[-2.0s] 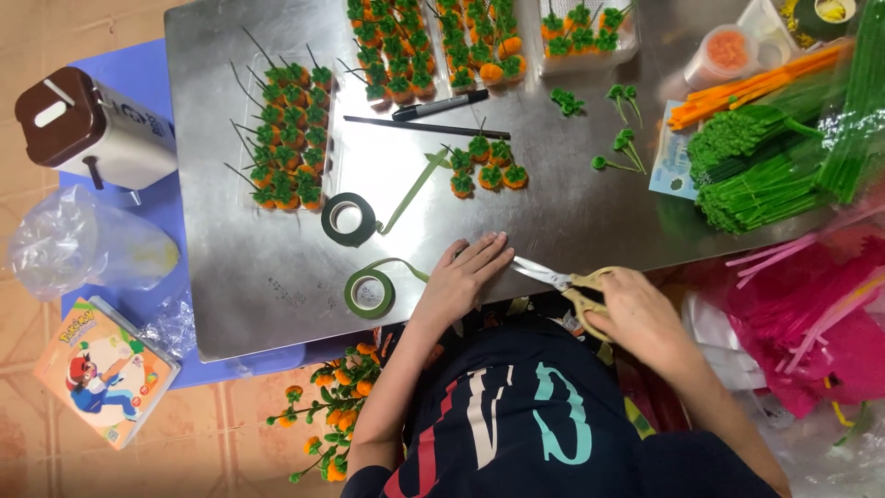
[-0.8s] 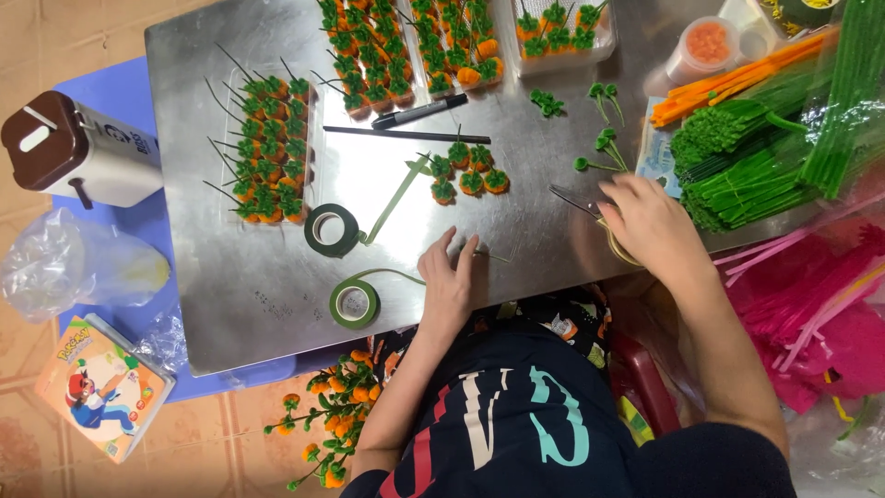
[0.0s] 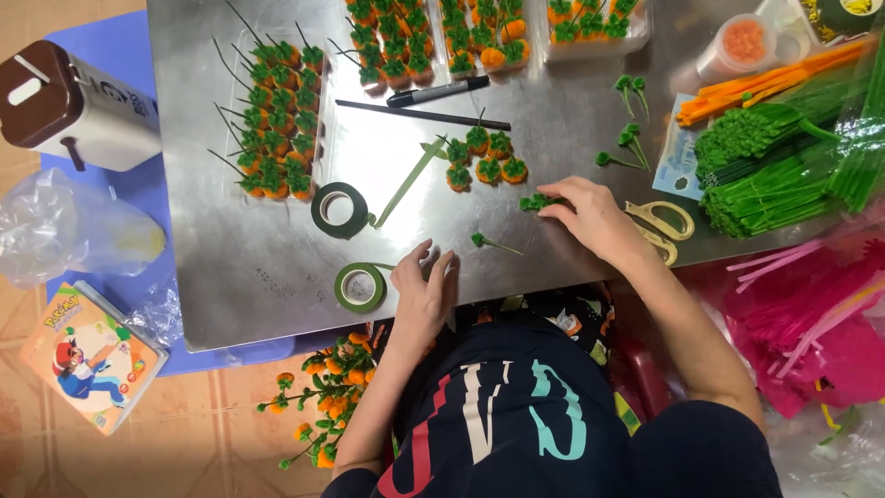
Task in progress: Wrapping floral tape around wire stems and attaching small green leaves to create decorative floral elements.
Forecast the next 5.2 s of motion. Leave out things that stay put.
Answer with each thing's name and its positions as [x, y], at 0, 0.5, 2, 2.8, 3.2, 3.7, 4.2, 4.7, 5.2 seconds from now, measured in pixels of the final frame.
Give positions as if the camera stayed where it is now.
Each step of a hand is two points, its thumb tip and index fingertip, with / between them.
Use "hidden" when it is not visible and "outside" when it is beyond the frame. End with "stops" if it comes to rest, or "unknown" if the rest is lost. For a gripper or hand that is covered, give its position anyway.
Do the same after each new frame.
green bud on taped stem: [485, 241] [485, 241] [471, 243] [516, 246] [621, 83] [617, 91] stops
left hand: [451, 269]/[450, 253] [458, 275]/[456, 261] [505, 303]/[497, 288] [502, 310]/[502, 297] [500, 308]/[502, 295] [501, 311]/[502, 297] [501, 311]/[504, 297] [502, 311]/[505, 297] [482, 308]/[485, 293]
right hand: [540, 208]/[540, 189] [568, 201]/[565, 190] [481, 256]/[482, 245] [508, 263]/[507, 253] [611, 92]/[621, 91] [631, 83]/[630, 83] [628, 115]/[625, 115] [611, 176]/[608, 166] [518, 247]/[521, 242]

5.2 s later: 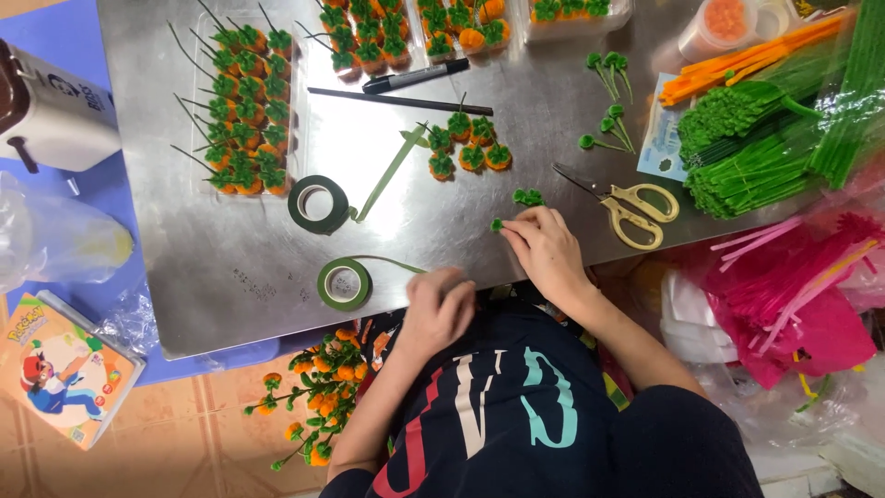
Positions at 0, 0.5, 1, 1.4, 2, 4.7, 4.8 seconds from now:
green bud on wire stem: [498, 225] [454, 246] [426, 258] [420, 264] [419, 256] [420, 236] [420, 237]
left hand: [469, 294]/[471, 279] [402, 276]/[415, 267] [417, 257]/[421, 250] [417, 256]/[420, 254] [422, 264]/[420, 263] [419, 241]/[413, 239] [417, 242]/[413, 241]
right hand: [502, 231]/[505, 226] [460, 250]/[456, 243] [432, 264]/[430, 238] [426, 268]/[426, 235] [423, 261]/[425, 249] unknown

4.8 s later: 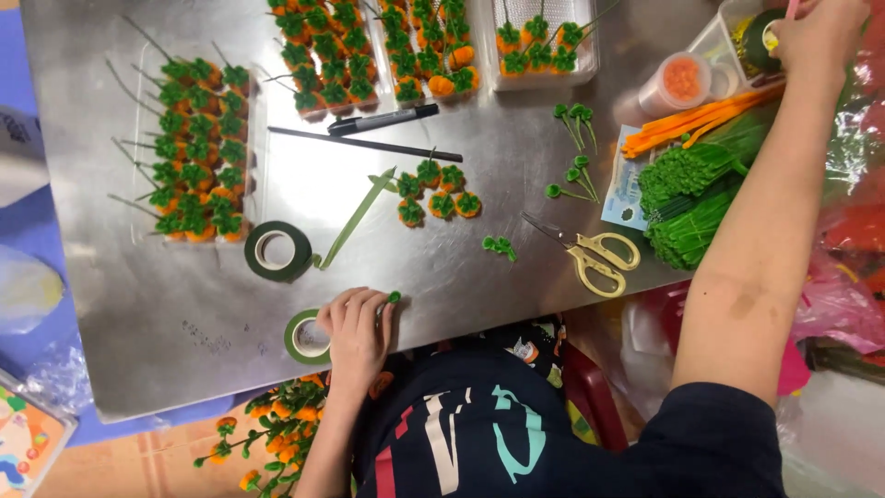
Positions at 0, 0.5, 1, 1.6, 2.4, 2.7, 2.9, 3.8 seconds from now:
light green floral tape roll: [311, 336] [322, 346] [323, 348] stops
small pink strip: [792, 10] [562, 170] [397, 314] [401, 325] hidden hidden hidden hidden
left hand: [391, 299]/[387, 297] [392, 303]/[388, 308] [391, 308]/[390, 313] [396, 319]/[396, 324] [391, 315]/[396, 308] [397, 312]/[396, 307] [399, 312]/[395, 308] [390, 307]/[392, 303]
right hand: [781, 13]/[798, 13] [561, 175]/[568, 184] [400, 319]/[396, 315] [402, 324]/[395, 325] [403, 314]/[401, 299] [403, 315]/[402, 307] [403, 312]/[399, 313] [397, 304]/[395, 299]

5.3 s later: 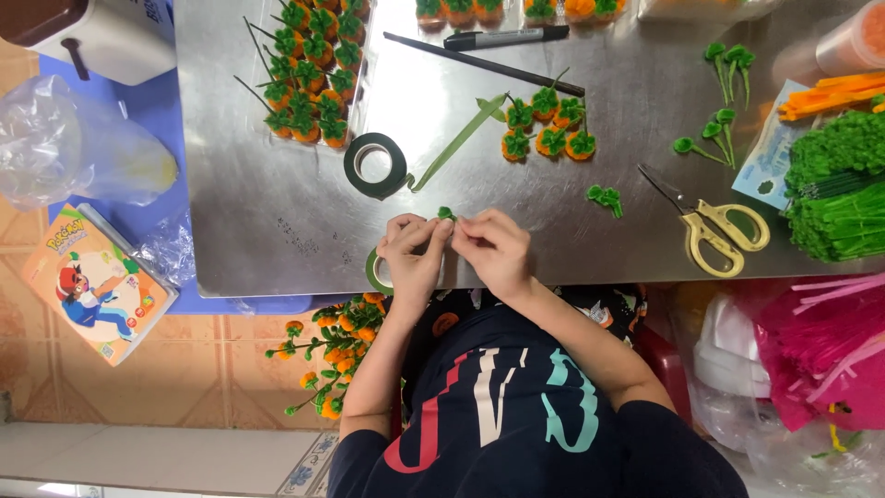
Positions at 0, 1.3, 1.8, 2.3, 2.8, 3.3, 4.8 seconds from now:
green bud on wire stem: [445, 214] [456, 224] [462, 220] [471, 219] [474, 217] [481, 226] [462, 212]
left hand: [450, 224]/[448, 221] [456, 231]/[461, 227] [459, 232]/[464, 232] [465, 230]/[465, 230] [469, 232]/[468, 230] [479, 246]/[474, 244] [454, 227]/[458, 225]
right hand: [452, 224]/[456, 225] [465, 235]/[463, 225] [465, 228]/[454, 217] [466, 229]/[471, 219] [466, 227]/[464, 214] [471, 238]/[483, 237] [452, 222]/[461, 216]

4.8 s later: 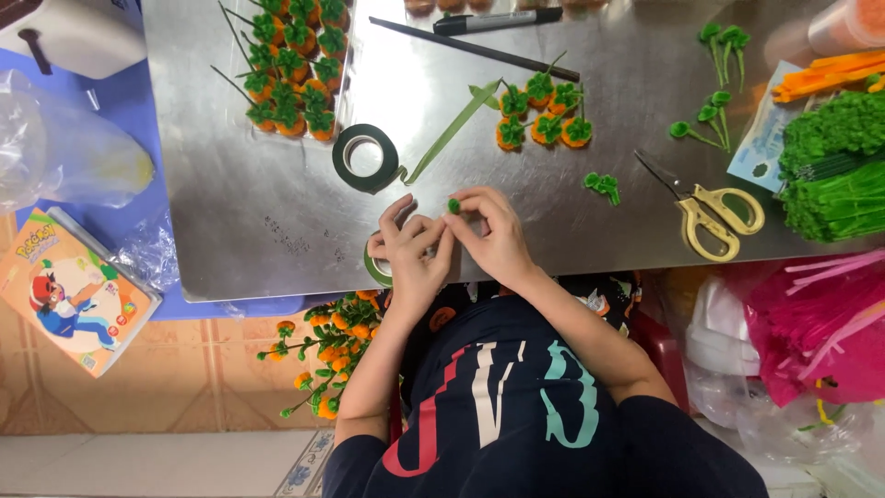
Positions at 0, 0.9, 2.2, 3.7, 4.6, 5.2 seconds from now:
green bud on wire stem: [454, 206] [458, 196] [466, 208] [465, 195] [485, 199] [476, 206]
left hand: [446, 222]/[450, 220] [452, 220]/[454, 220] [454, 224]/[454, 224] [449, 217]/[452, 218] [464, 224]/[462, 224] [461, 225]/[458, 229]
right hand: [445, 217]/[453, 211] [450, 202]/[463, 207] [450, 218]/[445, 211] [453, 205]/[455, 199] [469, 208]/[472, 178] [472, 215]/[463, 189]

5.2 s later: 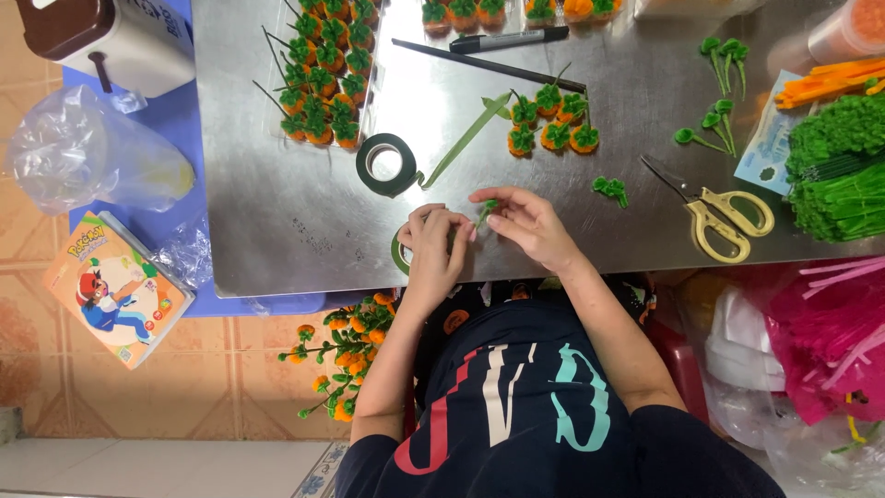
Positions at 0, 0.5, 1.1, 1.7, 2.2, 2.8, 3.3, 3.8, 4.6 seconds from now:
small pink strip: [473, 234] [479, 231] [489, 235] [486, 234] hidden hidden [489, 232] [495, 229] hidden
right hand: [484, 216]/[477, 192] [488, 221]/[480, 189] [488, 213]/[480, 194] [483, 217]/[480, 202] [480, 216]/[488, 200] [478, 224]/[471, 203] [477, 216]/[480, 213] [488, 216]/[485, 219] [477, 218]/[489, 213]

